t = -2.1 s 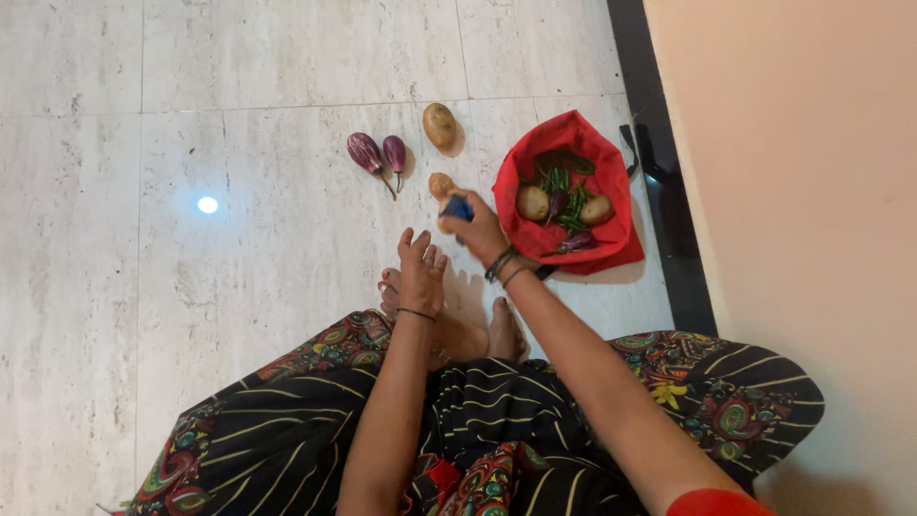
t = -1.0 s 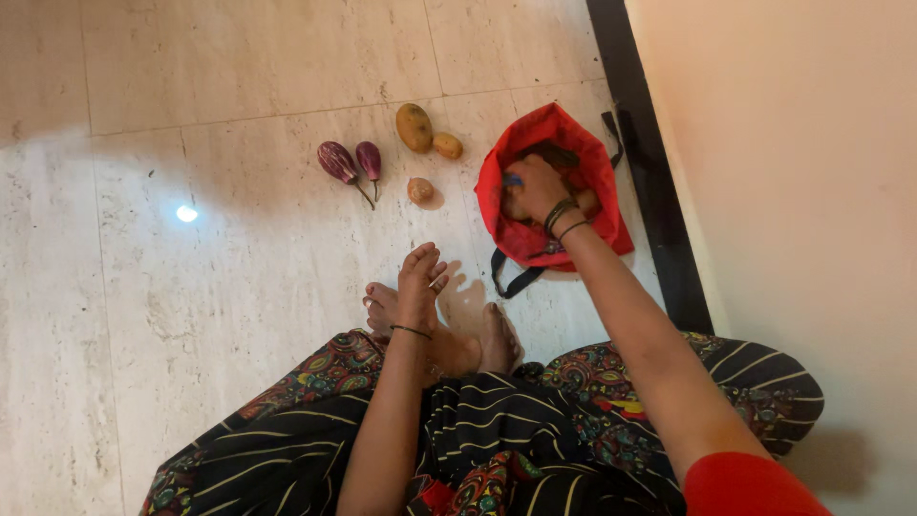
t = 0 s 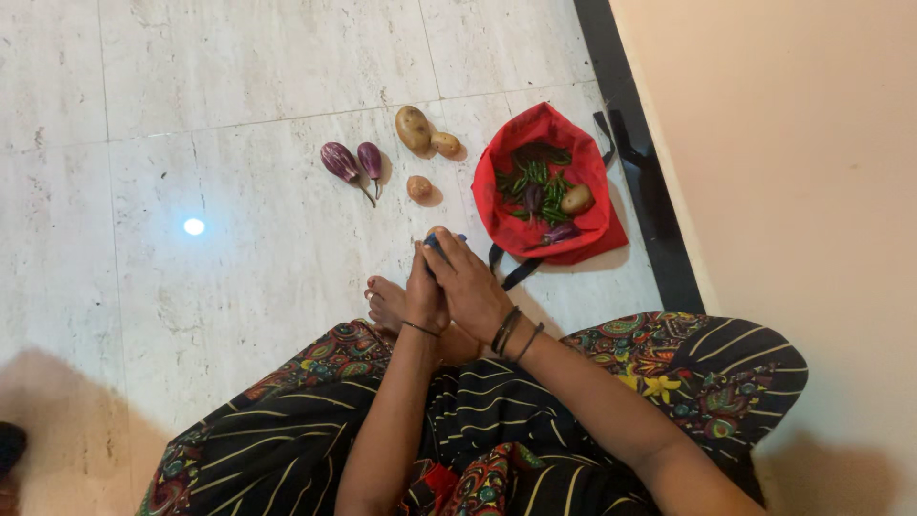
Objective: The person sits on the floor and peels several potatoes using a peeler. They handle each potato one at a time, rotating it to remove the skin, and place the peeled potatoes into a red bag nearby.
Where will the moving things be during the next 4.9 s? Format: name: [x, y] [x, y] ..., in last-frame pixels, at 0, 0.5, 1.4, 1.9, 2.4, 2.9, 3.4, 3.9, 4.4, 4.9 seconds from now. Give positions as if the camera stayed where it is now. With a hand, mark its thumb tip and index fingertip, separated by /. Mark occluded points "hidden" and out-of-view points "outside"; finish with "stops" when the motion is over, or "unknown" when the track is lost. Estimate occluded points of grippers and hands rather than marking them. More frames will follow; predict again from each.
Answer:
blue peeler: [434, 244] [426, 244] [416, 252] [412, 255] [423, 244] [417, 243] [416, 238] [409, 251] [410, 247] [413, 242]
medium oval potato: [453, 240] [430, 261] [418, 248] [411, 242] [411, 248] [406, 247] [416, 252] [411, 255] [411, 249] [392, 236]
left hand: [419, 244]/[448, 235] [414, 245]/[439, 238] [401, 243]/[432, 242] [390, 244]/[423, 243] [389, 239]/[423, 244] [385, 233]/[422, 241] [393, 232]/[427, 246] [388, 238]/[421, 238] [392, 239]/[418, 234] [359, 230]/[403, 232]
right hand: [442, 275]/[430, 240] [443, 251]/[430, 226] [438, 262]/[417, 251] [434, 261]/[416, 253] [444, 250]/[425, 242] [438, 249]/[421, 241] [435, 242]/[418, 235] [429, 253]/[412, 246] [426, 245]/[411, 239] [433, 247]/[414, 242]

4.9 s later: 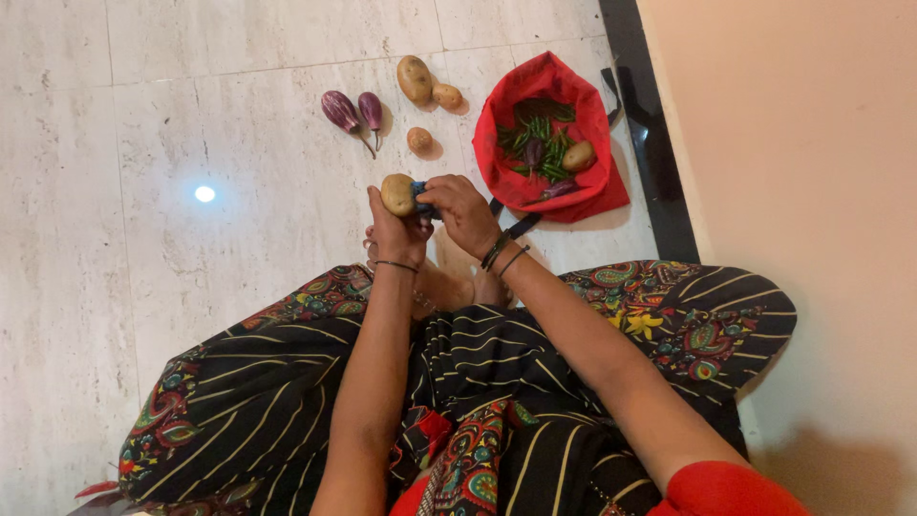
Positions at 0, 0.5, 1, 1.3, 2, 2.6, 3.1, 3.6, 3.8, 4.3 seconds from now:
medium oval potato: [400, 193] [404, 193] [413, 195] [411, 198] [406, 203] [429, 221] [425, 211] [433, 220] [411, 210] [422, 207]
left hand: [368, 187]/[411, 191] [375, 189]/[416, 192] [384, 186]/[427, 190] [400, 197]/[430, 191] [377, 200]/[416, 200] [408, 198]/[440, 213] [403, 198]/[437, 212] [413, 199]/[445, 223] [387, 203]/[425, 213] [394, 197]/[435, 212]
right hand: [439, 203]/[421, 196] [434, 198]/[419, 187] [437, 188]/[423, 175] [429, 204]/[414, 191] [437, 202]/[423, 192] [435, 207]/[419, 200] [441, 205]/[432, 181] [436, 199]/[425, 185] [434, 210]/[425, 195] [442, 198]/[435, 184]

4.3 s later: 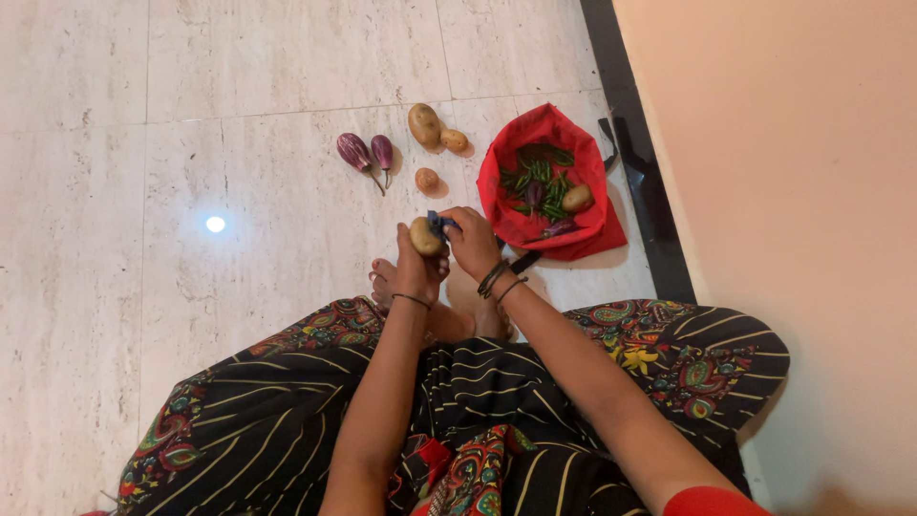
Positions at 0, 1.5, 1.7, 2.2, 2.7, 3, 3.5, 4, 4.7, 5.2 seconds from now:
blue peeler: [437, 222] [421, 243] [446, 225] [415, 262] [444, 216] [415, 251] [448, 219] [460, 211] [443, 227] [456, 207]
medium oval potato: [426, 235] [405, 230] [423, 232] [408, 233] [431, 232] [408, 224] [434, 224] [448, 230] [420, 222] [449, 235]
left hand: [399, 225]/[438, 240] [378, 224]/[412, 231] [400, 221]/[438, 237] [384, 228]/[418, 228] [404, 222]/[440, 230] [382, 222]/[411, 219] [414, 221]/[426, 213] [428, 224]/[440, 223] [396, 222]/[415, 215] [429, 223]/[446, 226]
right hand: [446, 227]/[440, 214] [439, 242]/[425, 234] [455, 225]/[441, 213] [428, 262]/[414, 258] [451, 219]/[442, 207] [434, 249]/[419, 238] [458, 225]/[446, 209] [466, 216]/[454, 200] [453, 231]/[444, 214] [462, 212]/[452, 201]

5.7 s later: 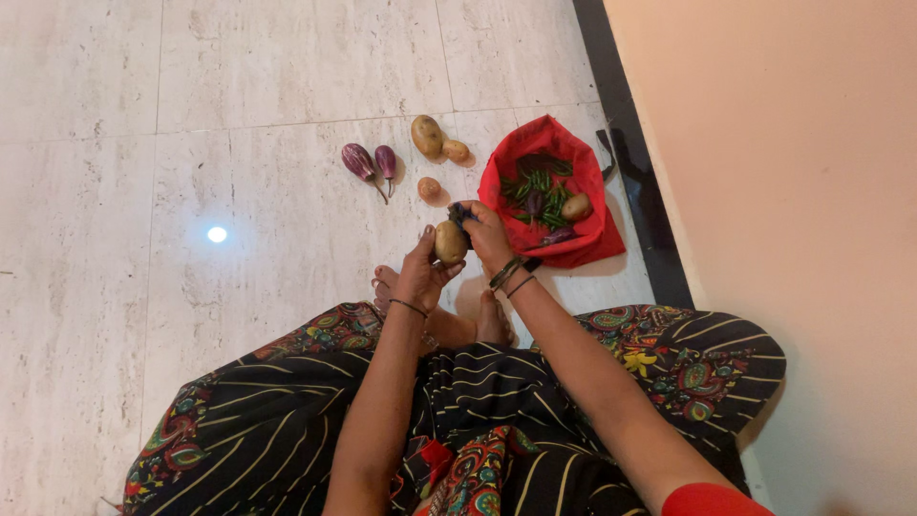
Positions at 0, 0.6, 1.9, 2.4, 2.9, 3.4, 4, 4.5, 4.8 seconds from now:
blue peeler: [460, 214] [437, 228] [425, 240] [442, 222] [446, 232] [434, 239] [430, 239] [427, 238] [424, 242]
medium oval potato: [450, 242] [445, 250] [426, 242] [445, 248] [427, 240] [418, 240] [414, 238] [433, 251] [417, 232]
left hand: [428, 229]/[448, 233] [428, 235]/[444, 237] [414, 231]/[424, 227] [426, 235]/[442, 240] [401, 228]/[428, 233] [393, 228]/[423, 233] [390, 229]/[423, 232] [428, 236]/[442, 236] [397, 232]/[421, 230]
right hand: [463, 221]/[454, 212] [449, 232]/[436, 223] [443, 236]/[429, 227] [452, 223]/[440, 215] [451, 229]/[439, 222] [447, 238]/[434, 233] [445, 241]/[434, 238] [440, 244]/[427, 239] [438, 254]/[426, 252]

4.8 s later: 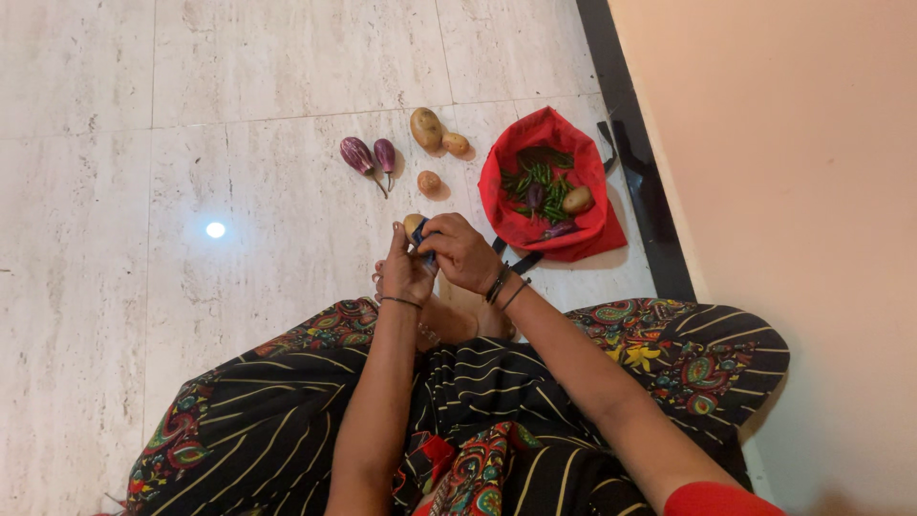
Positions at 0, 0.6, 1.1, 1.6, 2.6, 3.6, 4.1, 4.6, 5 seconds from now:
blue peeler: [421, 238] [421, 221] [418, 238] [429, 226] [422, 236] [422, 215] [463, 146] [503, 124] [487, 129]
medium oval potato: [415, 228] [414, 227] [415, 232] [437, 250] [421, 247] [410, 228] [457, 172] [519, 137] [504, 142]
left hand: [395, 228]/[419, 226] [398, 229]/[408, 218] [400, 230]/[417, 219] [414, 234]/[438, 229] [407, 232]/[419, 230] [398, 237]/[394, 207] [430, 257]/[408, 235] [458, 295]/[418, 270] [550, 289]/[552, 270]
right hand: [436, 250]/[423, 248] [441, 235]/[422, 215] [441, 241]/[420, 235] [444, 228]/[428, 219] [440, 236]/[423, 227] [419, 220]/[417, 211] [448, 152]/[448, 144] [517, 152]/[498, 117] [501, 158]/[484, 120]

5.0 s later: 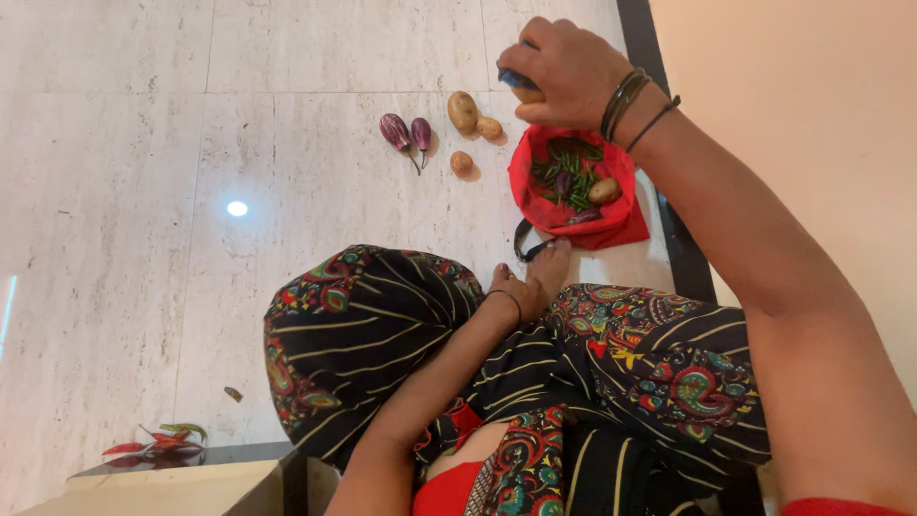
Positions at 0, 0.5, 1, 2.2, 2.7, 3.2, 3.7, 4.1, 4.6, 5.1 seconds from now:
blue peeler: [513, 79] [553, 120] [512, 176] [485, 169] [471, 178] [477, 174] [474, 186] stops
medium oval potato: [529, 93] [555, 135] [511, 189] [481, 186] [474, 195] [474, 192] [468, 198] [467, 205] [465, 205] [459, 199]
left hand: [562, 260]/[565, 241] [503, 296]/[493, 289] [502, 213]/[474, 190] [484, 200]/[476, 168] [479, 213]/[464, 181] [484, 215]/[461, 177] [484, 220]/[461, 183] [481, 216]/[457, 180] [479, 220]/[457, 187] [475, 212]/[451, 186]
right hand: [525, 110]/[510, 69] [541, 154]/[543, 113] [497, 188]/[506, 179] [494, 174]/[477, 161] [486, 181]/[464, 165] [488, 180]/[469, 163] [489, 191]/[467, 173] stops

